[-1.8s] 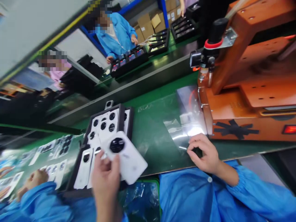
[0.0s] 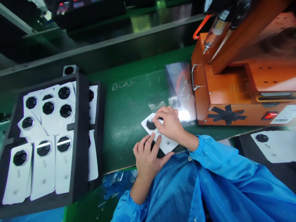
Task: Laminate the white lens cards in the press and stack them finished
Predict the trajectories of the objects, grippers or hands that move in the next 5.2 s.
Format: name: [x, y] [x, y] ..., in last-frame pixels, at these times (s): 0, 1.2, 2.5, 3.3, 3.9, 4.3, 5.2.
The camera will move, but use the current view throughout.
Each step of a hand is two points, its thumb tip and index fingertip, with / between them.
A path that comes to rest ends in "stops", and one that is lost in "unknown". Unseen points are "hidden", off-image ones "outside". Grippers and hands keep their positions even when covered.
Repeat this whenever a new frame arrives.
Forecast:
white lens card: [160, 133] [254, 129] hidden [285, 96] stops
white lens card: [277, 94] [277, 94] [175, 91] [211, 85] [280, 158] [285, 155] outside
left hand: [170, 152]/[160, 137] [195, 113]/[188, 99] [191, 117]/[175, 95] [221, 119]/[195, 92] [219, 174]/[231, 170] [185, 152]/[191, 144] [151, 105]/[150, 104]
right hand: [154, 119]/[155, 122] [282, 164]/[256, 149] unknown

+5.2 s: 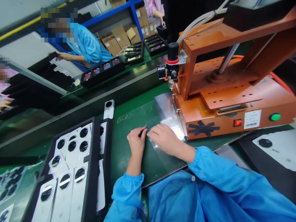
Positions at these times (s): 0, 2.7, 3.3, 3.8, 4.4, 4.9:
white lens card: hidden hidden [119, 125] [154, 153] [159, 153] [157, 154]
stack of white lens cards: [109, 110] [120, 99] [122, 127] stops
left hand: [145, 130]/[145, 129] [123, 101]/[117, 100] [125, 125]/[112, 123] [163, 161]/[146, 147] [162, 172]/[157, 159] [163, 172]/[157, 158]
right hand: [152, 138]/[150, 138] [169, 146]/[167, 147] [170, 148]/[168, 149] [161, 136]/[160, 139] [156, 136]/[157, 138] [153, 141]/[154, 143]

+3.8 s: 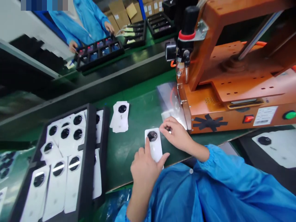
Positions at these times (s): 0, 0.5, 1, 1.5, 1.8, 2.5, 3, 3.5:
white lens card: [154, 145] [159, 146] [157, 146] [158, 146] [158, 146] [158, 148] [248, 163] outside
left hand: [163, 154]/[146, 139] [161, 165]/[157, 151] [162, 165]/[157, 151] [162, 165]/[157, 151] [162, 165]/[157, 151] [162, 168]/[161, 157] [199, 128]/[200, 123] [250, 96]/[231, 96]
right hand: [163, 129]/[162, 131] [158, 128]/[158, 131] [153, 133]/[155, 135] [153, 130]/[155, 132] [154, 129]/[156, 132] [170, 173]/[162, 160] [288, 192]/[275, 184] outside

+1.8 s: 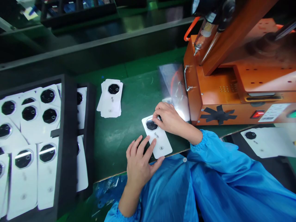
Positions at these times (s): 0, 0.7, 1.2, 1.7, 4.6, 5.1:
white lens card: [261, 94] [261, 94] [261, 94] [264, 96] [266, 151] [260, 144]
white lens card: [157, 136] [158, 139] [269, 163] outside [267, 99] [267, 99]
left hand: [160, 155]/[156, 141] [160, 158]/[160, 148] [217, 120]/[216, 115] [283, 88]/[254, 87] unknown
right hand: [154, 117]/[155, 120] [170, 165]/[163, 151] outside outside [274, 154]/[273, 153] [267, 143]/[267, 140]

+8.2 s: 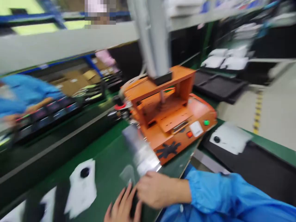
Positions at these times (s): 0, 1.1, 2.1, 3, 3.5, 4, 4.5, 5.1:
white lens card: hidden [76, 206] [131, 203] [131, 202] [131, 202] [129, 204] [181, 173] [188, 122]
left hand: [140, 200]/[137, 187] [72, 219]/[59, 214] outside/[136, 209] [150, 221]/[134, 210] [151, 221]/[135, 210] outside/[135, 215] [148, 157]/[144, 147] [177, 133]/[159, 123]
right hand: [142, 205]/[145, 202] [154, 195]/[152, 197] [121, 196]/[121, 200] [123, 186]/[125, 190] [124, 188]/[123, 187] outside [202, 181]/[192, 179] [196, 127]/[189, 125]

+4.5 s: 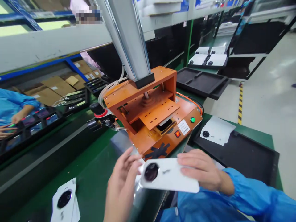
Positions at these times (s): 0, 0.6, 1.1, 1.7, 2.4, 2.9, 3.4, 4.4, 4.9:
white lens card: [165, 124] [164, 130] [90, 189] [108, 168] [122, 161] [193, 172] [211, 138] [184, 153] [184, 153]
white lens card: [169, 175] [176, 121] [160, 121] [164, 126] stops
left hand: [135, 163]/[132, 152] [164, 134]/[147, 125] [127, 188]/[113, 178] [154, 155]/[122, 155] [161, 159]/[140, 146] unknown
right hand: [190, 179]/[180, 178] [184, 125]/[177, 124] [163, 123]/[161, 122] [198, 117]/[202, 113] [198, 123]/[205, 117] [199, 170]/[197, 171] [213, 136]/[213, 137] [125, 192]/[122, 193] [129, 199]/[129, 199]

